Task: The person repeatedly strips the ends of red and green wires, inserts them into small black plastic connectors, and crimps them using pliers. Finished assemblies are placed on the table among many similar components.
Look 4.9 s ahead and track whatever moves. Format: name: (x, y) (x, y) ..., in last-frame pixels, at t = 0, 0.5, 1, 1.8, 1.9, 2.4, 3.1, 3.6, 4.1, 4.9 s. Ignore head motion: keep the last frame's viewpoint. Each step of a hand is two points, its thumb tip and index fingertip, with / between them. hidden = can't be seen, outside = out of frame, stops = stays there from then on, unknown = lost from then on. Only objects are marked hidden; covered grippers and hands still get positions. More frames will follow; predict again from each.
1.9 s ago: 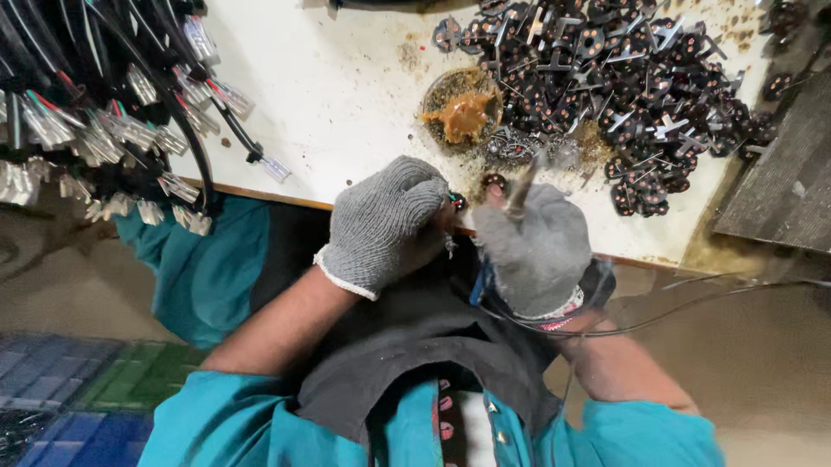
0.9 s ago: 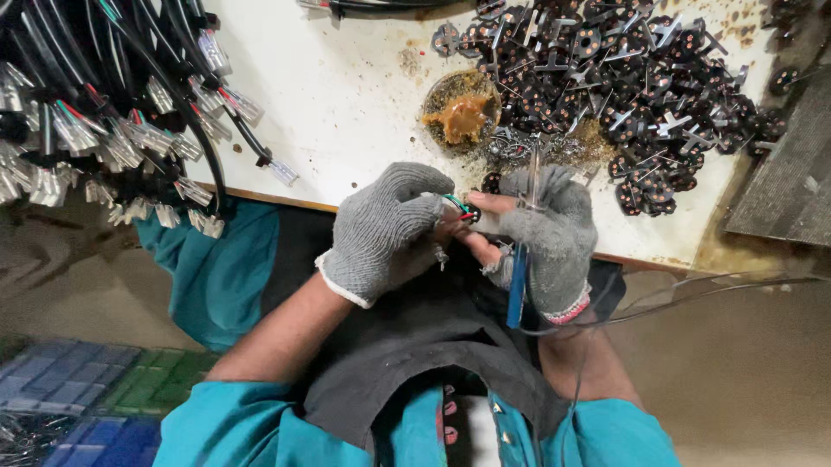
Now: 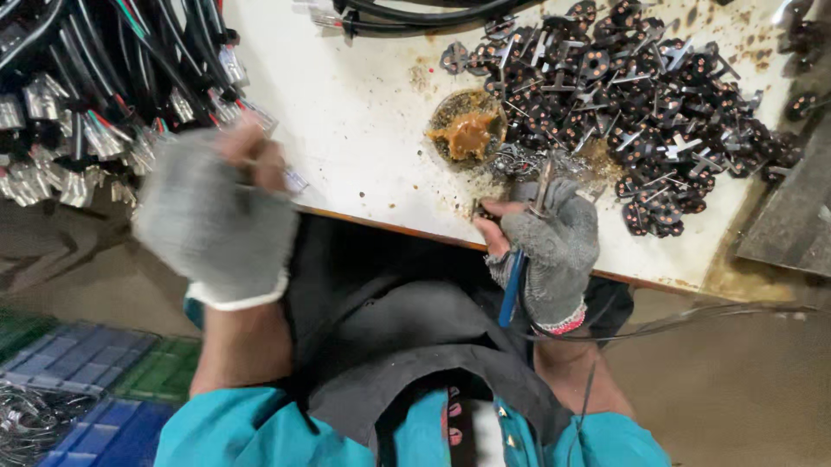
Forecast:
blue-handled soldering iron: (525, 244) (554, 265) (536, 279) (537, 265) (537, 264) (552, 251) (530, 244) (530, 290) (518, 303) (505, 304)
black cable with red and green wires: (240, 162) (332, 204) (435, 291) (433, 262) (430, 264) (375, 164) (377, 164) (441, 231) (447, 229) (449, 229)
left hand: (285, 160)/(266, 133) (327, 215)/(308, 229) (444, 304)/(444, 266) (448, 273)/(442, 260) (442, 270)/(441, 257) (417, 161)/(401, 161) (426, 177)/(410, 171) (451, 251)/(447, 230) stops
right hand: (483, 221)/(493, 209) (478, 254)/(502, 223) (469, 277)/(474, 270) (471, 264)/(500, 248) (475, 266)/(514, 249) (504, 222)/(512, 213) (478, 230)/(498, 219) (496, 316)/(511, 256) (497, 299)/(497, 281) (492, 301)/(490, 280)

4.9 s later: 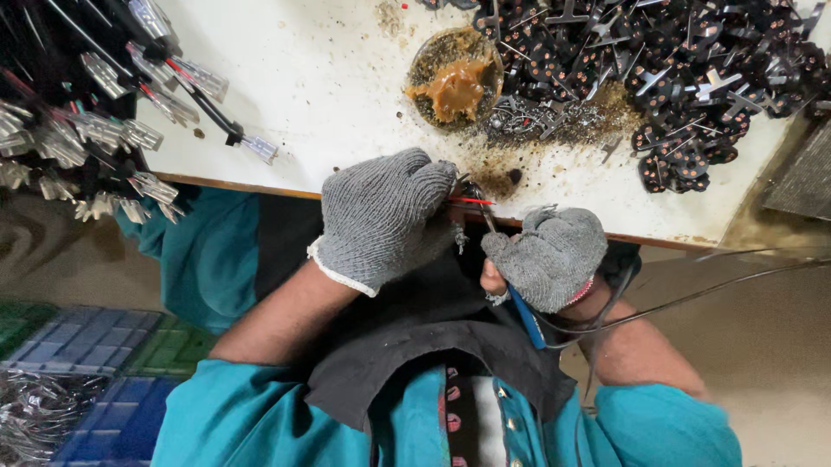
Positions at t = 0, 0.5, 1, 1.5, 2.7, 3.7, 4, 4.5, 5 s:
blue-handled soldering iron: (506, 270) (523, 279) (507, 270) (543, 264) (567, 243) (575, 237) (556, 228) (552, 231) (549, 232)
black cable with red and green wires: (441, 198) (441, 196) (439, 195) (442, 196) (452, 222) (439, 212) (439, 215) (349, 123) (361, 109)
small round black connector: (469, 191) (469, 191) (469, 191) (469, 191) hidden (466, 173) (464, 166) (365, 50) (374, 33)
left hand: (452, 221)/(440, 193) (458, 215)/(439, 189) (456, 217)/(442, 186) (456, 216)/(437, 191) (454, 230)/(452, 212) (459, 231)/(444, 220) (457, 231)/(444, 219) (393, 124)/(370, 129) (403, 107)/(384, 108)
right hand: (493, 267)/(489, 246) (494, 267)/(489, 247) (491, 269)/(486, 254) (523, 242)/(535, 231) (493, 237)/(497, 228) (498, 239)/(510, 230) (482, 233)/(530, 206) (479, 224)/(498, 214) (478, 226)/(484, 216)

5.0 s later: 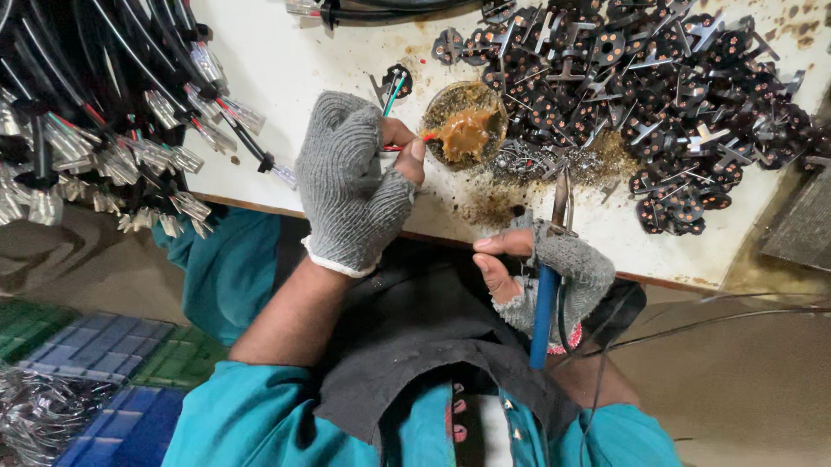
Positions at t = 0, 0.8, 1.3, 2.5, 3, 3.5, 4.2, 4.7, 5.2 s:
blue-handled soldering iron: (551, 266) (544, 273) (546, 283) (515, 259) (524, 276) (517, 300) (513, 303) (517, 304) (511, 308)
black cable with red and green wires: (380, 145) (400, 261) (434, 266) (439, 234) stops
small round black connector: (396, 82) (450, 236) (488, 249) (458, 224) stops
left hand: (418, 145)/(400, 146) (432, 285)/(415, 277) (462, 300)/(446, 283) (446, 246)/(436, 225) (446, 238)/(436, 223) (449, 237)/(440, 223) stops
right hand: (483, 257)/(489, 248) (477, 254)/(497, 231) (491, 255)/(500, 235) (466, 238)/(478, 221) (477, 284)/(493, 239) (486, 301)/(491, 270) (489, 291)/(488, 268) (499, 290)/(495, 275) (494, 294)/(488, 276)

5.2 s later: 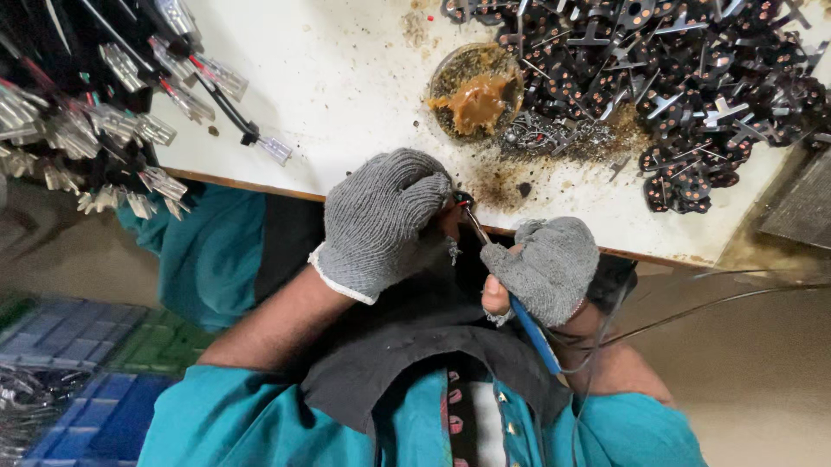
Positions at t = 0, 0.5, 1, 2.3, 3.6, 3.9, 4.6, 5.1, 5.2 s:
blue-handled soldering iron: (509, 288) (511, 288) (593, 251) (572, 239) (508, 246) (551, 235) (567, 231) (534, 230) (536, 230)
black cable with red and green wires: (441, 208) (444, 207) (446, 206) (442, 204) (443, 198) (359, 256) (387, 151) outside outside
small round black connector: (462, 200) (463, 200) (464, 200) (461, 200) (463, 195) (401, 187) hidden hidden hidden
small round black connector: hidden hidden hidden (520, 192) (499, 179) (499, 182) (502, 178) (483, 195) (479, 198)
left hand: (452, 216)/(446, 199) (452, 213)/(449, 193) (453, 208)/(451, 189) (449, 212)/(439, 197) (453, 205)/(444, 191) (375, 247)/(361, 215) (604, 90)/outside (108, 64)/(50, 16) (71, 22)/outside
right hand: (491, 274)/(486, 256) (484, 278)/(491, 255) (552, 252)/(586, 214) (544, 196)/(551, 205) (491, 216)/(482, 198) (499, 209)/(516, 191) (538, 202)/(540, 192) (483, 209)/(496, 189) (477, 213)/(499, 192)

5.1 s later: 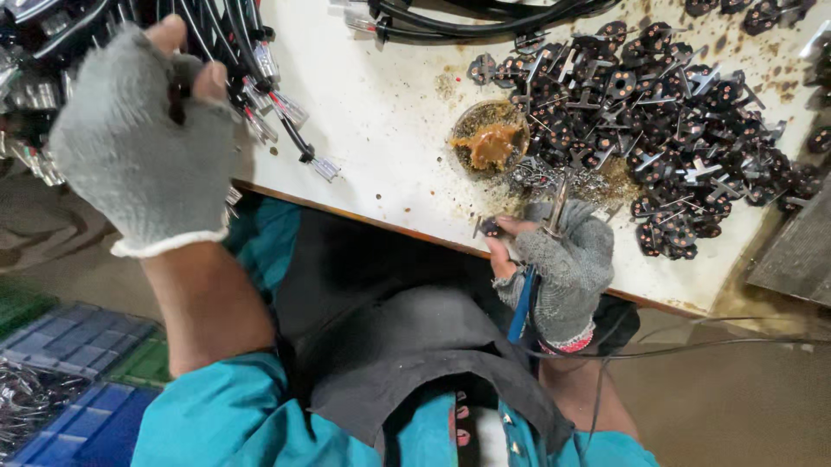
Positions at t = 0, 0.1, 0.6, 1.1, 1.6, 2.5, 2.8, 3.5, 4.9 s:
blue-handled soldering iron: (536, 262) (537, 262) (535, 266) (586, 305) (564, 312) (564, 301) (559, 307) (555, 301) (540, 264)
black cable with red and green wires: hidden (154, 41) (155, 113) (419, 296) (444, 283) (442, 277) (445, 279) (441, 279) (404, 161)
left hand: (205, 93)/(176, 55) (185, 61)/(153, 24) (225, 134)/(206, 130) (379, 319)/(397, 289) (468, 297)/(466, 274) (462, 292)/(464, 278) (461, 291)/(463, 278) (456, 300)/(458, 283) (455, 163)/(434, 162)
right hand: (491, 240)/(504, 222) (486, 243)/(506, 225) (475, 252)/(512, 223) (502, 292)/(510, 278) (491, 298)/(499, 289) (490, 286)/(499, 277) (487, 283)/(500, 286) (484, 283)/(493, 279) (494, 248)/(508, 228)

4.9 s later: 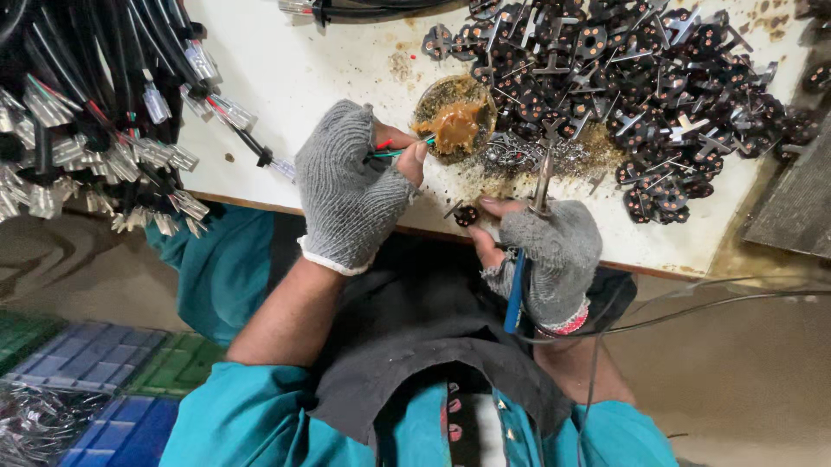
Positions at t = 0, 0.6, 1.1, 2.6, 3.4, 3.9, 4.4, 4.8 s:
blue-handled soldering iron: (526, 244) (562, 266) (530, 289) (514, 294) (515, 299) (522, 295) (574, 278) (544, 235)
black cable with red and green wires: (370, 152) (423, 226) (429, 233) (433, 234) stops
left hand: (425, 148)/(402, 149) (442, 234)/(443, 222) (443, 236)/(439, 223) (449, 238)/(445, 219) (446, 238)/(440, 221) (450, 233)/(442, 219) (450, 235)/(442, 222) (445, 241)/(441, 222)
right hand: (478, 231)/(489, 209) (523, 299)/(507, 243) (560, 288)/(529, 268) (497, 271)/(499, 255) (495, 273)/(499, 257) (497, 274)/(504, 259) (537, 294)/(540, 250) (500, 238)/(514, 218)

